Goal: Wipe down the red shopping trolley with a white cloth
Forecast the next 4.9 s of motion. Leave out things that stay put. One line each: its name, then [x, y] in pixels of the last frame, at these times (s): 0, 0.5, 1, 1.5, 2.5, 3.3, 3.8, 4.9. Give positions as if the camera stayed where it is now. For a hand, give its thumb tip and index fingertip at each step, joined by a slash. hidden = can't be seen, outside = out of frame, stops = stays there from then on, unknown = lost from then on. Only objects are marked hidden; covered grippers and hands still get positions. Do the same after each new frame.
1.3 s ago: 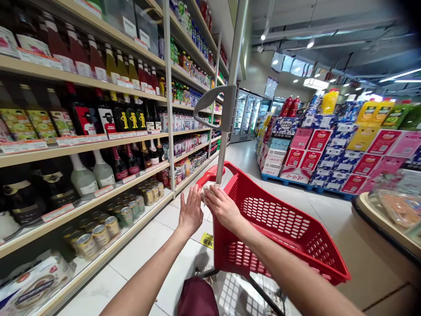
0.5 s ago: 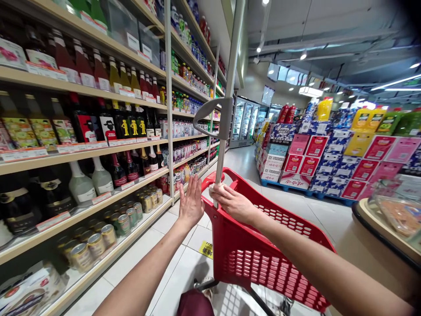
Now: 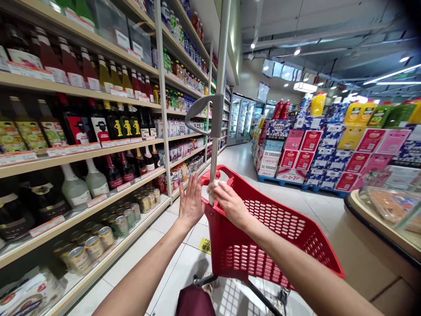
red shopping trolley: [263, 241] [256, 223] [255, 224] [256, 223] [266, 210] [254, 223] [255, 223] [256, 220]
white cloth: [212, 190] [249, 222] [275, 233] [350, 264] [353, 254] [286, 237] [311, 247] [295, 242]
left hand: [200, 199]/[202, 180] [227, 232]/[233, 216] [256, 244]/[261, 228] [276, 258]/[283, 240] [277, 246]/[280, 223] [262, 249]/[267, 231] [255, 243]/[259, 225] [257, 245]/[262, 227]
right hand: [217, 203]/[207, 193] [258, 237]/[246, 221] [294, 255]/[280, 236] [337, 277]/[326, 252] [314, 249]/[307, 231] [303, 261]/[292, 239] [318, 269]/[308, 246] [315, 268]/[303, 247]

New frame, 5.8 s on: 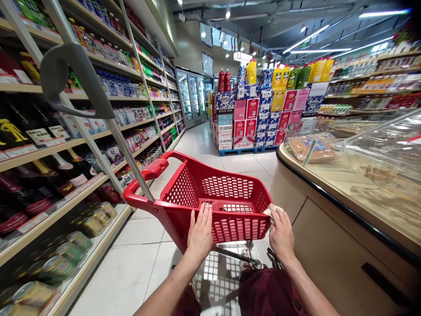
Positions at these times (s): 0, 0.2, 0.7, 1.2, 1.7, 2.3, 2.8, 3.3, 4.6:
red shopping trolley: [205, 206] [205, 206] [205, 205] [205, 204] [205, 207] [195, 211] [191, 210] [188, 212] [202, 223]
white cloth: [271, 211] [235, 212] [268, 210] [252, 208] [256, 204] [208, 201] [167, 124] [222, 198] [234, 192]
left hand: [210, 229]/[213, 209] [210, 229]/[212, 210] [211, 230]/[213, 210] [206, 226]/[207, 207] [189, 218]/[191, 202] [146, 220]/[148, 210] [176, 222]/[178, 213] [189, 206]/[190, 193] [192, 217]/[189, 201]
right hand: [265, 225]/[257, 209] [252, 226]/[241, 213] [264, 223]/[255, 208] [259, 223]/[248, 209] [259, 218]/[250, 203] [213, 211]/[202, 199] [186, 163]/[164, 145] [235, 202]/[222, 193] [238, 207]/[222, 195]

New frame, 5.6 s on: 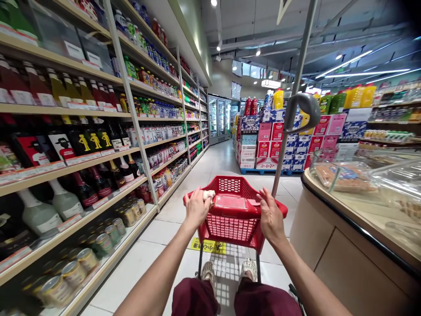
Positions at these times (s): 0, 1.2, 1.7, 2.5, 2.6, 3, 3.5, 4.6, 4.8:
red shopping trolley: [230, 212] [227, 233] [227, 234] [227, 233] [226, 232] [226, 233] [227, 233] [226, 227] [226, 225]
white cloth: [209, 195] [206, 208] [249, 218] [252, 220] [245, 220] [233, 216] [204, 205] [269, 216] [231, 212]
left hand: [217, 199]/[218, 194] [220, 213]/[224, 208] [237, 221]/[243, 214] [233, 221]/[241, 214] [232, 221]/[240, 214] [221, 220]/[229, 211] [216, 212]/[220, 205] [211, 218]/[208, 203] [215, 216]/[212, 202]
right hand: [262, 202]/[263, 187] [267, 218]/[263, 205] [266, 218]/[263, 202] [259, 226]/[255, 209] [260, 227]/[255, 210] [258, 227]/[253, 212] [260, 229]/[255, 213] [263, 217]/[259, 208] [241, 218]/[235, 207]

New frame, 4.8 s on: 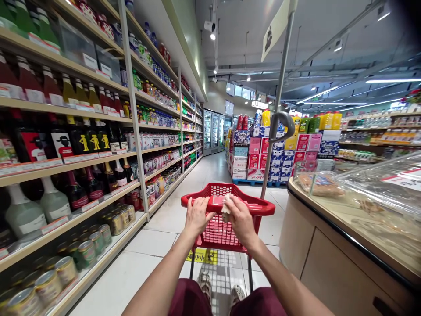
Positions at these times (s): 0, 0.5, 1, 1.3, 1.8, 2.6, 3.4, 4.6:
red shopping trolley: [222, 218] [222, 206] [222, 199] [223, 198] stops
white cloth: [228, 205] [235, 197] [248, 192] [237, 191] [251, 188] [245, 191] [229, 192] [233, 186]
left hand: [213, 211]/[210, 198] [216, 203]/[213, 193] [216, 200]/[214, 190] [216, 199]/[214, 189] [217, 197]/[216, 187] [216, 199]/[215, 188] [215, 199]/[214, 188] [214, 204]/[214, 188]
right hand: [236, 210]/[230, 201] [242, 200]/[236, 194] [248, 195]/[243, 189] [240, 198]/[238, 191] [247, 195]/[241, 190] [248, 196]/[242, 192] [239, 196]/[233, 192] [236, 195]/[233, 191]

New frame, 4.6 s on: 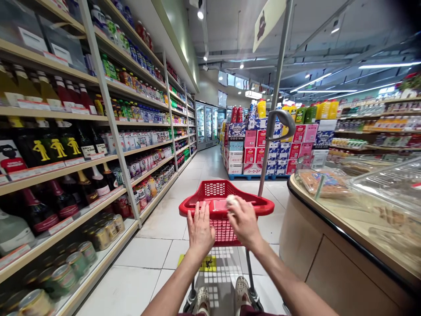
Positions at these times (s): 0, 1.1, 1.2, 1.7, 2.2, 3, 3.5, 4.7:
white cloth: [232, 202] [260, 199] [238, 202] [235, 203] [246, 200] [216, 202] [242, 208] [223, 208]
left hand: [209, 226]/[208, 205] [214, 228]/[216, 207] [219, 228]/[219, 207] [221, 228]/[221, 208] [216, 224]/[214, 204] [222, 206]/[223, 198] [233, 209]/[236, 200] [218, 212]/[220, 202]
right hand: [235, 214]/[232, 208] [257, 209]/[250, 200] [249, 212]/[240, 203] [248, 214]/[239, 204] [244, 210]/[238, 198] [255, 215]/[255, 201] [250, 216]/[249, 202] [244, 219]/[243, 206]

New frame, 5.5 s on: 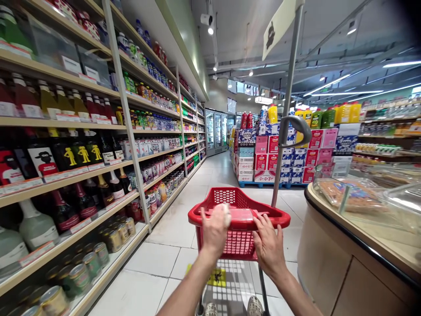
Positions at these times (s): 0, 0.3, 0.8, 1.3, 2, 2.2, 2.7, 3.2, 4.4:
white cloth: [226, 215] [207, 212] [224, 215] [246, 218] [223, 215] [242, 219] [266, 218] [267, 214] [238, 214]
left hand: [224, 219]/[227, 210] [217, 216]/[218, 207] [226, 218]/[228, 210] [239, 220]/[242, 211] [224, 217]/[228, 210] [243, 224]/[247, 212] [219, 226]/[213, 215] stops
right hand: [256, 233]/[254, 217] [257, 232]/[255, 216] [254, 233]/[251, 217] [256, 235]/[254, 219] [261, 237]/[259, 220] [248, 232]/[244, 215] [261, 220]/[258, 213] [265, 221]/[260, 212] [246, 226]/[239, 217]

